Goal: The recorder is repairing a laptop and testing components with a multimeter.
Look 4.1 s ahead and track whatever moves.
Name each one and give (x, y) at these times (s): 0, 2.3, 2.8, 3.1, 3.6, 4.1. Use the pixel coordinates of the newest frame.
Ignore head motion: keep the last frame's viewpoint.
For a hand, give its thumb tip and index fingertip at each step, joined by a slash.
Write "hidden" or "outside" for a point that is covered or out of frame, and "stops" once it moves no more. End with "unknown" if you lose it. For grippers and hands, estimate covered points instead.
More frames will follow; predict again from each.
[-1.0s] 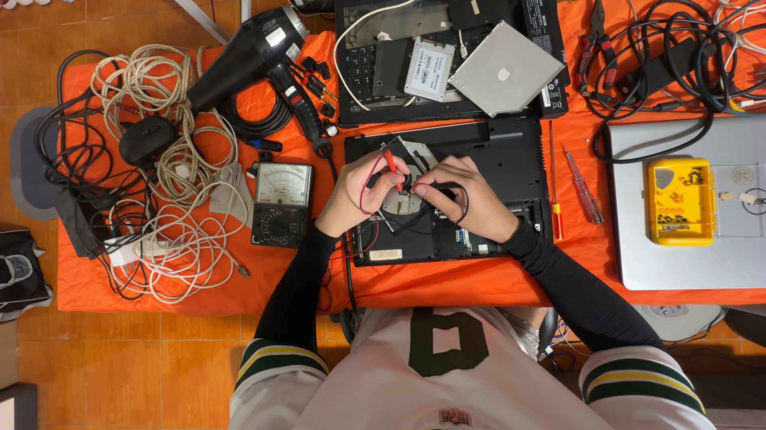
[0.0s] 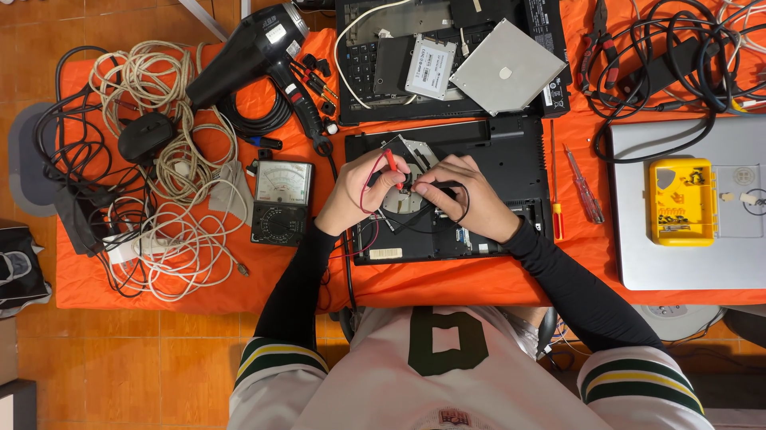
red multimeter probe: (393, 164) hidden (161, 152) (179, 145) stops
right hand: (421, 195)/(421, 187) (444, 187)/(430, 176) (429, 184)/(414, 171) (415, 169)/(400, 155) (441, 161)/(435, 148) outside

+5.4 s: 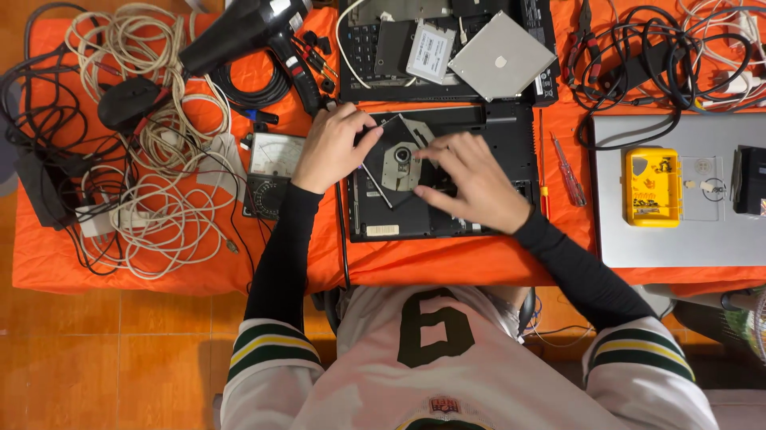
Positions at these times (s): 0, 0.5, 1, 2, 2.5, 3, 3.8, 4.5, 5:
open optical disc drive: (400, 158) (397, 158) (396, 125) (418, 133) (397, 117) (362, 109) (372, 104) (383, 98) (391, 104)
silver metal drive cover: (502, 57) (502, 57) (502, 57) (502, 57) (502, 57) (502, 57) (502, 57) (507, 52) (529, 40)
left hand: (380, 132)/(368, 131) (373, 124)/(369, 124) (350, 106)/(356, 112) (413, 163)/(415, 153) (390, 144)/(382, 115) (366, 142)/(355, 123) (368, 123)/(366, 103) (359, 106)/(376, 91) (356, 123)/(370, 106)
right hand: (420, 193)/(420, 160) (426, 177)/(439, 121) (452, 148)/(459, 115) (452, 159)/(443, 150) (456, 157)/(449, 159) (442, 150)/(429, 146) (500, 88)/(547, 52) (530, 67)/(554, 60) (561, 67)/(557, 64)

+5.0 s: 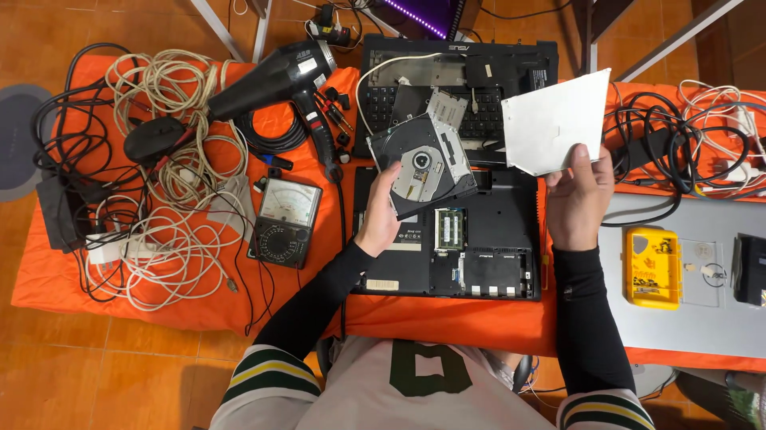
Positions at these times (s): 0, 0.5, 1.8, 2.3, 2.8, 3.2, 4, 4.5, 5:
open optical disc drive: (421, 162) (425, 174) (424, 172) (424, 169) (424, 168) (424, 167) (423, 167) (433, 175) (447, 192)
silver metal drive cover: (555, 124) (503, 151) (458, 159) (457, 162) (457, 161) (458, 161) (458, 162) (470, 171) (462, 185)
left hand: (387, 176)/(401, 162) (395, 184)/(408, 176) (423, 187)/(424, 171) (424, 189)/(426, 175) (425, 188)/(425, 174) (426, 188)/(426, 174) (426, 190)/(427, 175) (435, 198)/(436, 181) (436, 205)/(436, 198)
right hand: (584, 149)/(580, 145) (522, 188)/(528, 185) (491, 210)/(499, 162) (479, 203)/(491, 166) (478, 202)/(491, 166) (479, 202)/(491, 165) (478, 203)/(492, 166) (494, 191)/(498, 170) (502, 186)/(491, 191)

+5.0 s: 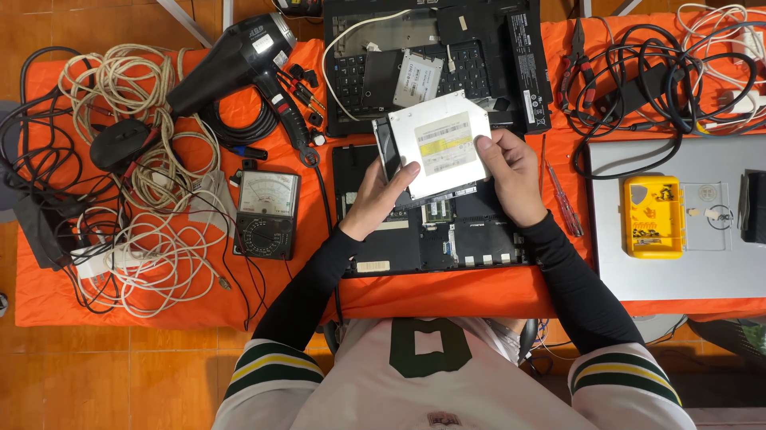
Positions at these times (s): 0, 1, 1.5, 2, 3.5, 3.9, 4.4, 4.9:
silver metal drive cover: (440, 145) (439, 144) (439, 145) (439, 145) (437, 153) (436, 153) (436, 153) (435, 163)
left hand: (414, 170)/(417, 162) (412, 170)/(418, 160) (412, 171)/(417, 163) (412, 169)/(417, 161) (423, 191)/(428, 168) (415, 184)/(427, 163) (420, 192)/(429, 171) (420, 216)/(419, 146)
right hand: (485, 141)/(473, 148) (482, 142)/(469, 144) (480, 144)/(468, 144) (480, 144)/(470, 144) (423, 201)/(478, 121) (420, 205)/(472, 123) (418, 208)/(465, 122) (420, 221)/(455, 128)

